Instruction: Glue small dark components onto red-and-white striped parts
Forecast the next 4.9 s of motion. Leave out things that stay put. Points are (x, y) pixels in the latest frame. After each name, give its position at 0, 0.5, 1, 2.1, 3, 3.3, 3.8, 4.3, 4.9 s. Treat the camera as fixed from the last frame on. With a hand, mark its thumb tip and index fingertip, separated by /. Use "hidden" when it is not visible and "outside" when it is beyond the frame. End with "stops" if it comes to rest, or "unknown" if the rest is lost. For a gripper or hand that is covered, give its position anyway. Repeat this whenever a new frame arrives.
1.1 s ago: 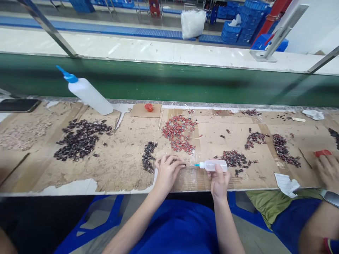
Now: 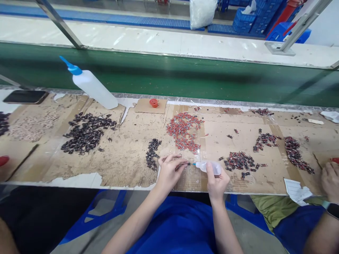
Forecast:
small glue bottle with blue tip: (209, 167) (211, 167) (214, 157) stops
small dark component: (189, 164) (189, 163) (188, 164) (192, 165) (195, 167) (195, 166) (196, 164) (209, 171) hidden
red-and-white striped part: hidden hidden hidden (199, 168) (196, 166) (197, 165) (197, 163) (210, 171) hidden
left hand: (185, 164)/(188, 164) (185, 164)/(189, 163) (179, 156)/(180, 157) (188, 165)/(192, 166) (191, 168)/(196, 168) (194, 169)/(199, 168) (193, 166)/(197, 165) (203, 174)/(206, 161) (151, 155)/(158, 154)
right hand: (208, 163)/(205, 166) (212, 162)/(208, 165) (206, 158)/(219, 159) (200, 170)/(197, 166) (196, 168)/(194, 168) (197, 168)/(197, 165) (196, 169)/(193, 165) (213, 173)/(211, 170) (206, 163)/(214, 155)

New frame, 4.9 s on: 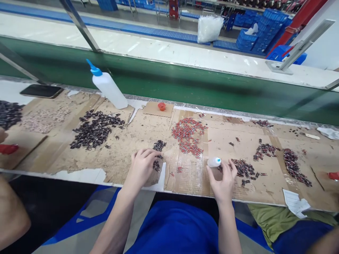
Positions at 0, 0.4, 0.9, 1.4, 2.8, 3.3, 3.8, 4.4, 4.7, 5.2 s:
small glue bottle with blue tip: (214, 162) (223, 168) (218, 172) (209, 170) (217, 163) (217, 168) stops
left hand: (156, 156)/(162, 156) (165, 156)/(171, 157) (190, 170)/(193, 165) (189, 167)/(191, 166) (197, 158)/(198, 160) (196, 163)/(198, 165) (189, 168)/(192, 166) (191, 168)/(193, 168) (193, 168)/(195, 167) (194, 171)/(197, 171)
right hand: (209, 167)/(216, 160) (215, 171)/(223, 167) (217, 168)/(213, 171) (205, 167)/(205, 171) (210, 164)/(225, 168) (203, 177)/(212, 174) (200, 170)/(197, 168) (197, 169)/(195, 169) (198, 169)/(196, 168) (196, 171)/(194, 170)

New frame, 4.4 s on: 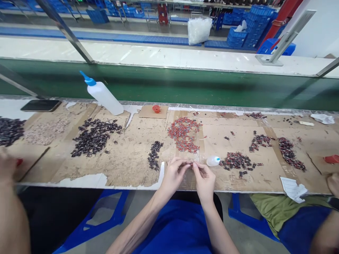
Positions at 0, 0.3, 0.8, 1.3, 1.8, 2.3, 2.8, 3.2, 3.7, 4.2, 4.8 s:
small glue bottle with blue tip: (213, 161) (213, 161) (213, 161) (213, 161) (213, 161) (215, 161) (221, 165) (210, 163) (209, 162) (209, 163) (211, 156)
left hand: (188, 164)/(190, 163) (190, 164)/(192, 163) (190, 166)/(193, 166) (190, 166)/(192, 166) (184, 165)/(190, 158) (160, 154)/(164, 158) (189, 164)/(192, 160) (189, 164)/(190, 161) (189, 164)/(189, 162) (189, 164)/(190, 163) (179, 147)/(181, 147)
right hand: (193, 164)/(192, 165) (194, 164)/(193, 163) (192, 166)/(191, 165) (194, 168)/(194, 160) (240, 169)/(246, 164) (209, 162)/(216, 159) (219, 162)/(219, 161) (208, 158)/(207, 162) (206, 158)/(206, 162) (207, 158)/(206, 162) (205, 157)/(217, 155)

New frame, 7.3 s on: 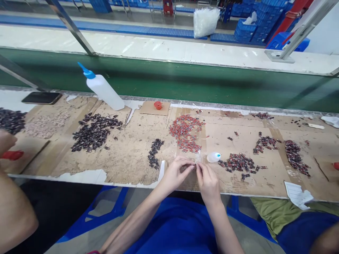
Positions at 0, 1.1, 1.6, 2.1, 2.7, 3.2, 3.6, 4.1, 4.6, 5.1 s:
small glue bottle with blue tip: (213, 157) (213, 157) (218, 160) (224, 167) (214, 168) (211, 168) (211, 168) (220, 164) (211, 160) (211, 159)
left hand: (194, 167)/(197, 165) (185, 163)/(189, 156) (158, 147)/(162, 150) (186, 162)/(189, 164) (191, 166)/(193, 162) (191, 166)/(193, 162) (191, 166)/(192, 164) (190, 166)/(192, 161) (182, 150)/(184, 150) (197, 168)/(198, 170)
right hand: (198, 168)/(192, 164) (226, 169)/(227, 165) (210, 160)/(217, 158) (221, 165)/(224, 162) (211, 164)/(211, 164) (207, 164)/(206, 164) (207, 165)/(207, 164) (216, 163)/(219, 161) (205, 164)/(225, 158) (196, 170)/(195, 168)

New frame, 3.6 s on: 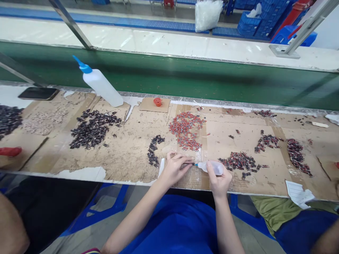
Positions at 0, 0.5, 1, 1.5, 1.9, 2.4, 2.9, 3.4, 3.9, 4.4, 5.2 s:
small glue bottle with blue tip: (211, 167) (221, 163) (211, 158) (211, 158) (211, 158) (211, 158) (211, 158) (211, 158) (211, 158) (211, 157) (232, 165)
small dark component: (193, 164) (192, 162) (191, 161) (191, 161) (192, 161) (195, 165) (195, 165) (195, 166) (214, 172) hidden hidden
red-and-white striped part: hidden hidden hidden (197, 166) (201, 163) (196, 164) (196, 164) (196, 166) (215, 172) hidden hidden
left hand: (191, 164)/(193, 162) (190, 164)/(192, 159) (182, 148)/(184, 148) (197, 167)/(199, 168) (188, 161)/(192, 161) (191, 164)/(197, 164) (194, 167)/(197, 166) (193, 167)/(196, 167) (201, 171)/(205, 163) (178, 162)/(181, 164) (162, 148)/(166, 149)
right hand: (207, 163)/(207, 163) (217, 162)/(220, 160) (205, 163)/(226, 156) (197, 168)/(195, 166) (201, 168)/(197, 163) (198, 166)/(196, 165) (196, 169)/(194, 166) (197, 171)/(195, 166) (217, 174)/(216, 170) (206, 161)/(211, 155) (232, 162)/(228, 161)

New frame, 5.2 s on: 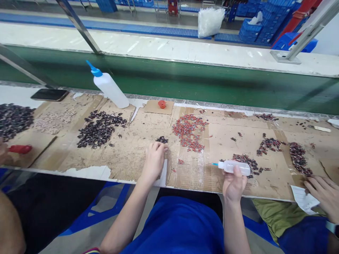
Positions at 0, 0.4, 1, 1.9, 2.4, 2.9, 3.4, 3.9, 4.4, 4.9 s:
small glue bottle with blue tip: (235, 167) (219, 166) (210, 164) (215, 165) (215, 158) stops
red-and-white striped part: hidden hidden hidden hidden hidden (191, 156) (201, 166) (198, 163) stops
left hand: (166, 149)/(169, 150) (190, 161)/(191, 162) (189, 164)/(191, 161) (189, 164)/(190, 163) (187, 152)/(188, 154) (190, 156)/(190, 159) (190, 163)/(194, 161) (191, 163)/(195, 163) (191, 164)/(196, 167) (194, 167)/(198, 168)
right hand: (234, 164)/(230, 163) (215, 162)/(216, 163) (205, 160)/(206, 162) (213, 161)/(213, 161) (207, 159)/(224, 159) (198, 168)/(199, 161) (203, 166)/(202, 166) (201, 168)/(196, 162) (197, 168)/(195, 166) (197, 169)/(195, 167)

